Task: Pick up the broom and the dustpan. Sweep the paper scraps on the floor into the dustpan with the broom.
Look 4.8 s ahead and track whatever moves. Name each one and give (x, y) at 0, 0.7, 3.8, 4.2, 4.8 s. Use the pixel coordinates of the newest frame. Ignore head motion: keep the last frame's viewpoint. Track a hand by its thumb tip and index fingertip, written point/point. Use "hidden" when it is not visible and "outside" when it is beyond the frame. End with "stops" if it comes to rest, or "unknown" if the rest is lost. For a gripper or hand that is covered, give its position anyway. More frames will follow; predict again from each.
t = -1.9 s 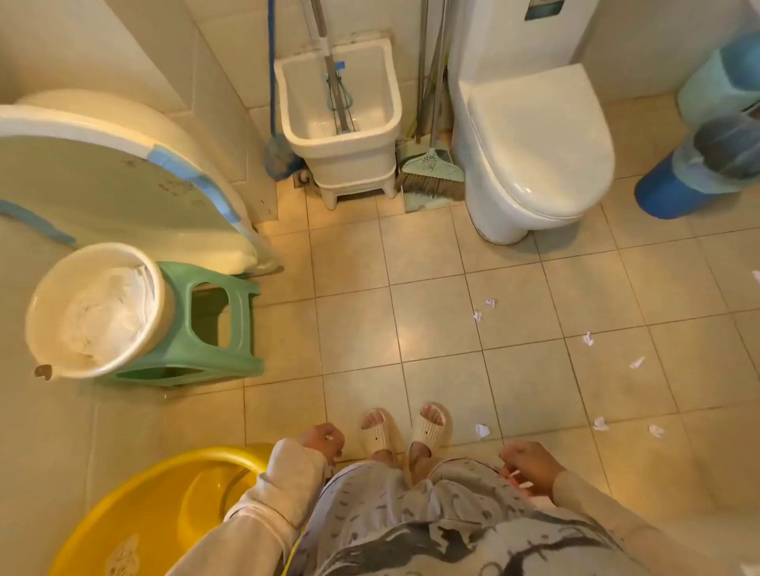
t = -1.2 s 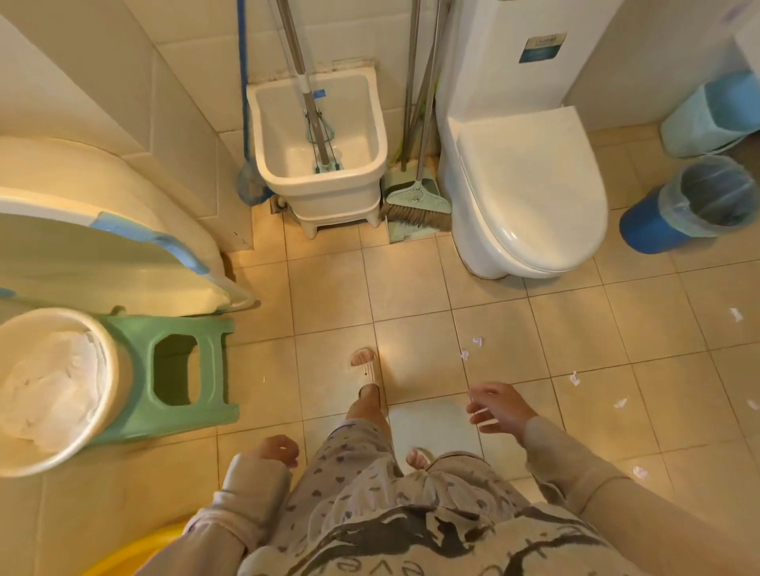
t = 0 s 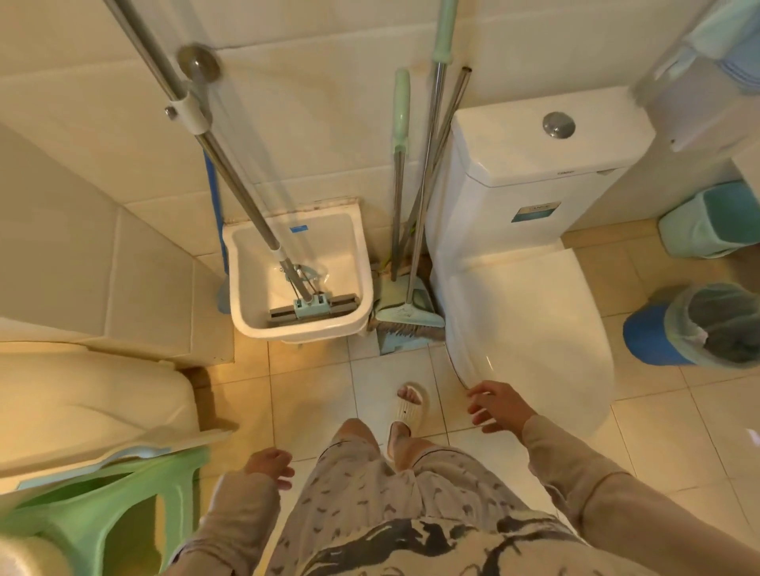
green broom with metal pole: (425, 190) (425, 190) (356, 413) (350, 534) outside
green long-handled dustpan: (398, 297) (398, 297) (384, 347) (400, 398) (402, 462)
left hand: (286, 457)/(284, 462) (342, 295)/(342, 299) (418, 329)/(427, 327) (418, 397)/(435, 373) (413, 499)/(418, 482)
right hand: (476, 399)/(465, 398) (464, 328)/(460, 332) (374, 425)/(371, 433) (361, 525)/(357, 529) outside

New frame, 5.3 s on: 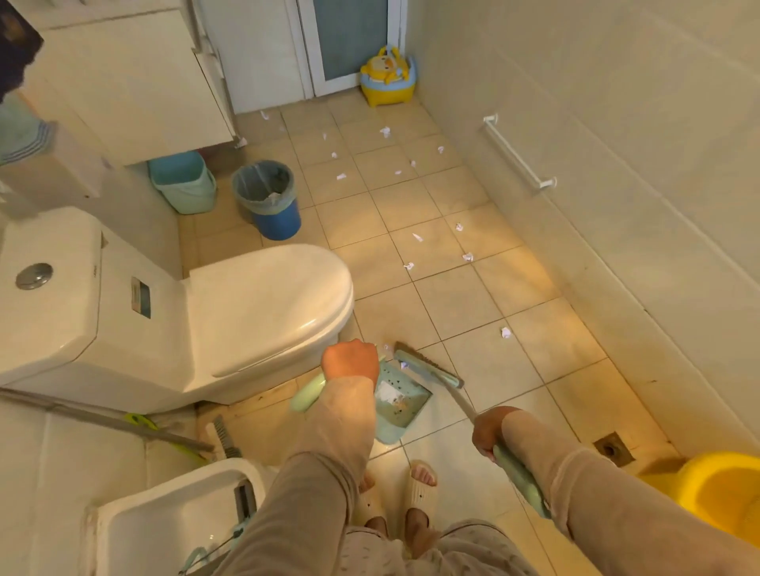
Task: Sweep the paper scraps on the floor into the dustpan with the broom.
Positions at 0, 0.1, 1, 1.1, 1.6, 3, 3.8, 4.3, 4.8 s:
green broom with metal pole: (468, 410) (469, 411) (432, 363) (433, 377) (473, 371) (564, 386) (603, 328) (623, 322) (569, 330)
green long-handled dustpan: (395, 400) (396, 400) (367, 380) (370, 377) (381, 382) (456, 348) (536, 276) (529, 276) (519, 280)
left hand: (358, 357)/(356, 356) (357, 354)/(357, 354) (327, 346)/(324, 349) (333, 342)/(330, 343) (346, 338)/(343, 334) (456, 290)/(446, 283) (527, 233)/(517, 229) (524, 237)/(509, 234) (518, 247)/(505, 243)
right hand: (488, 449)/(486, 450) (494, 452)/(496, 468) (447, 386)/(447, 395) (449, 403)/(452, 407) (495, 392)/(501, 384) (570, 426)/(571, 422) (594, 355)/(597, 348) (636, 355)/(660, 342) (573, 361)/(575, 358)

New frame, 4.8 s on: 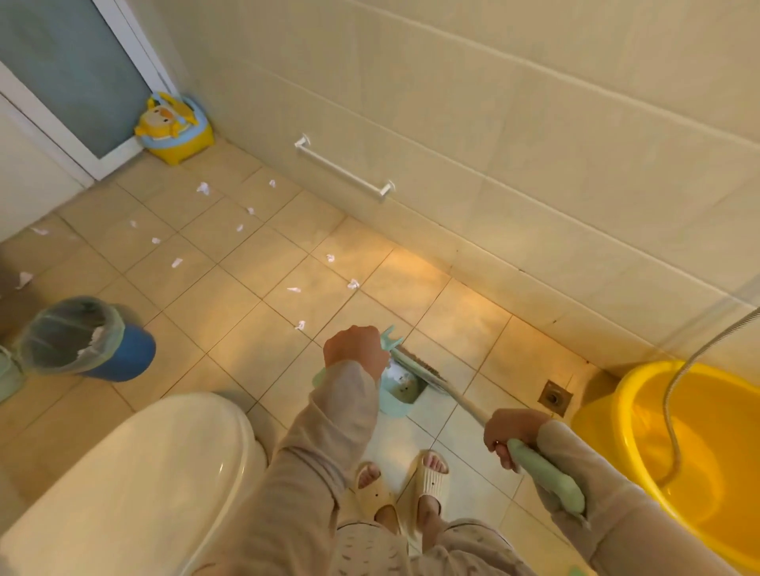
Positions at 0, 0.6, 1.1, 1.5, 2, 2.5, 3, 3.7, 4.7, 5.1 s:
green broom with metal pole: (473, 411) (470, 394) (461, 284) (405, 253) (357, 230) (354, 242) (335, 208) (381, 248) (361, 198) (380, 206)
green long-handled dustpan: (399, 385) (392, 385) (388, 326) (339, 316) (304, 288) (305, 281) (307, 272) (310, 266) (303, 232) (308, 241)
left hand: (379, 348)/(366, 344) (370, 345)/(346, 352) (337, 314)/(320, 336) (286, 312)/(274, 338) (251, 281)/(237, 305) (251, 276)/(235, 298) (258, 267)/(243, 290) (264, 243)/(253, 266) (260, 211)/(244, 230) (251, 216)/(234, 235)
right hand: (493, 447)/(493, 449) (477, 410)/(487, 404) (478, 301)/(480, 292) (422, 265)/(422, 257) (367, 241)/(368, 232) (369, 247)/(365, 240) (353, 217)/(350, 210) (407, 256)/(403, 247) (383, 210)/(382, 206) (403, 210)/(400, 201)

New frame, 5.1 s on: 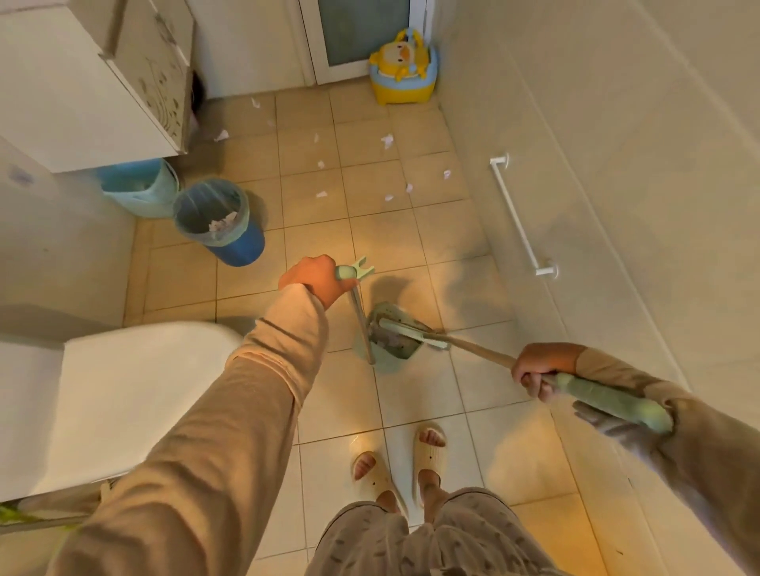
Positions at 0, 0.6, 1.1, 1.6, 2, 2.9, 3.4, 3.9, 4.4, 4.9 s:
green broom with metal pole: (499, 359) (463, 363) (464, 396) (448, 365) (466, 398) (475, 428) (464, 404) (501, 333) (518, 221) (501, 171)
green long-handled dustpan: (392, 337) (371, 356) (362, 366) (347, 378) (354, 378) (350, 396) (345, 377) (375, 268) (400, 182) (393, 133)
left hand: (355, 277)/(329, 279) (338, 313)/(313, 318) (333, 336)/(309, 341) (318, 333)/(295, 335) (323, 334)/(298, 336) (316, 338)/(294, 340) (302, 343)/(276, 352) (325, 259)/(299, 276) (351, 174)/(334, 197) (350, 114)/(332, 137)
right hand: (524, 383)/(526, 380) (483, 393)/(480, 399) (475, 424)/(482, 416) (463, 391)/(459, 387) (492, 426)/(488, 422) (496, 454)/(498, 453) (472, 427)/(480, 423) (510, 362)/(522, 351) (525, 245)/(536, 228) (507, 194)/(516, 174)

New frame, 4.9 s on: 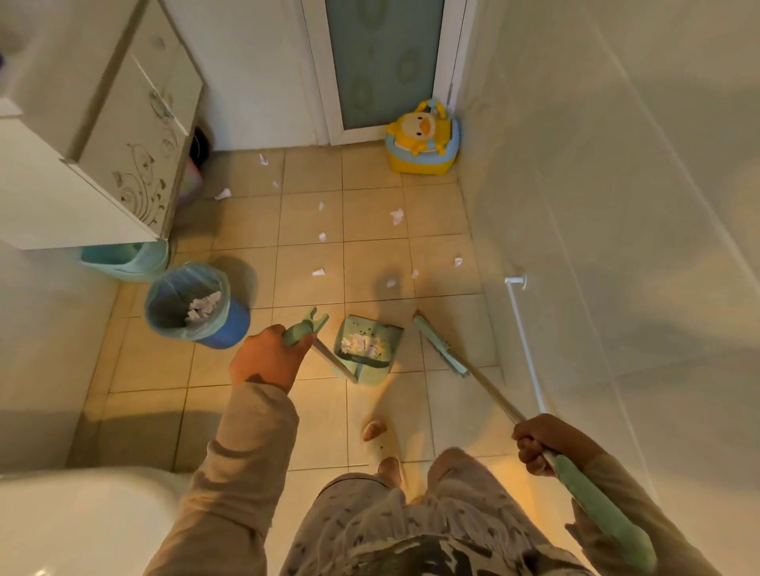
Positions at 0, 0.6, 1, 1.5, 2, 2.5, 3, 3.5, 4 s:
green broom with metal pole: (508, 409) (510, 276) (486, 203) (469, 228) (498, 225) (481, 225) (475, 245) (479, 227) (476, 171)
green long-handled dustpan: (367, 344) (395, 257) (407, 232) (394, 230) (392, 228) (395, 224) (394, 228) (388, 228) (389, 176)
left hand: (310, 325)/(286, 346) (348, 238)/(327, 261) (369, 216)/(349, 237) (363, 210)/(344, 231) (361, 208)/(343, 226) (360, 207)/(341, 224) (355, 196)/(337, 211) (352, 192)/(334, 209) (357, 152)/(341, 170)
right hand: (513, 440)/(527, 434) (519, 299)/(528, 284) (495, 220)/(501, 209) (484, 247)/(487, 239) (511, 246)/(517, 229) (489, 248)/(488, 242) (483, 262)/(489, 250) (487, 248)/(493, 232) (486, 189)/(490, 172)

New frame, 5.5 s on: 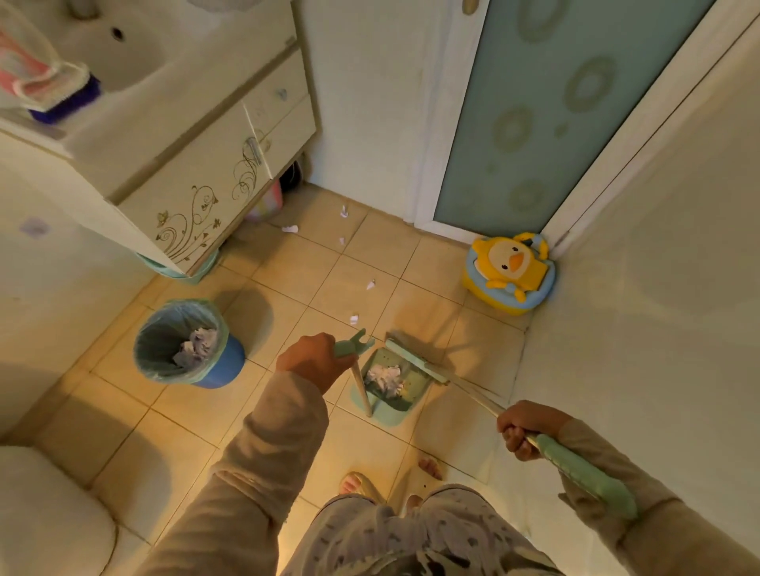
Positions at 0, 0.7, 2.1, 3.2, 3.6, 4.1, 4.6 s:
green broom with metal pole: (490, 405) (395, 342) (393, 311) (426, 369) (455, 299) (468, 222) (467, 249)
green long-handled dustpan: (391, 384) (295, 423) (306, 373) (306, 368) (350, 315) (391, 258) (389, 259)
white paper scrap: (354, 318) (354, 318) (354, 318) (313, 348) (356, 297) (395, 242) hidden
white paper scrap: (370, 284) (370, 284) (370, 284) (370, 284) (370, 284) (370, 284) (390, 252)
left hand: (355, 348)/(334, 351) (236, 419)/(218, 437) (252, 358)/(236, 373) (268, 344)/(252, 357) (303, 292)/(286, 308) (348, 250)/(331, 268) (344, 248)/(326, 264)
right hand: (503, 431)/(507, 424) (413, 356)/(413, 350) (413, 325)/(412, 323) (443, 387)/(448, 378) (467, 316)/(471, 305) (481, 234)/(486, 221) (487, 265)/(488, 257)

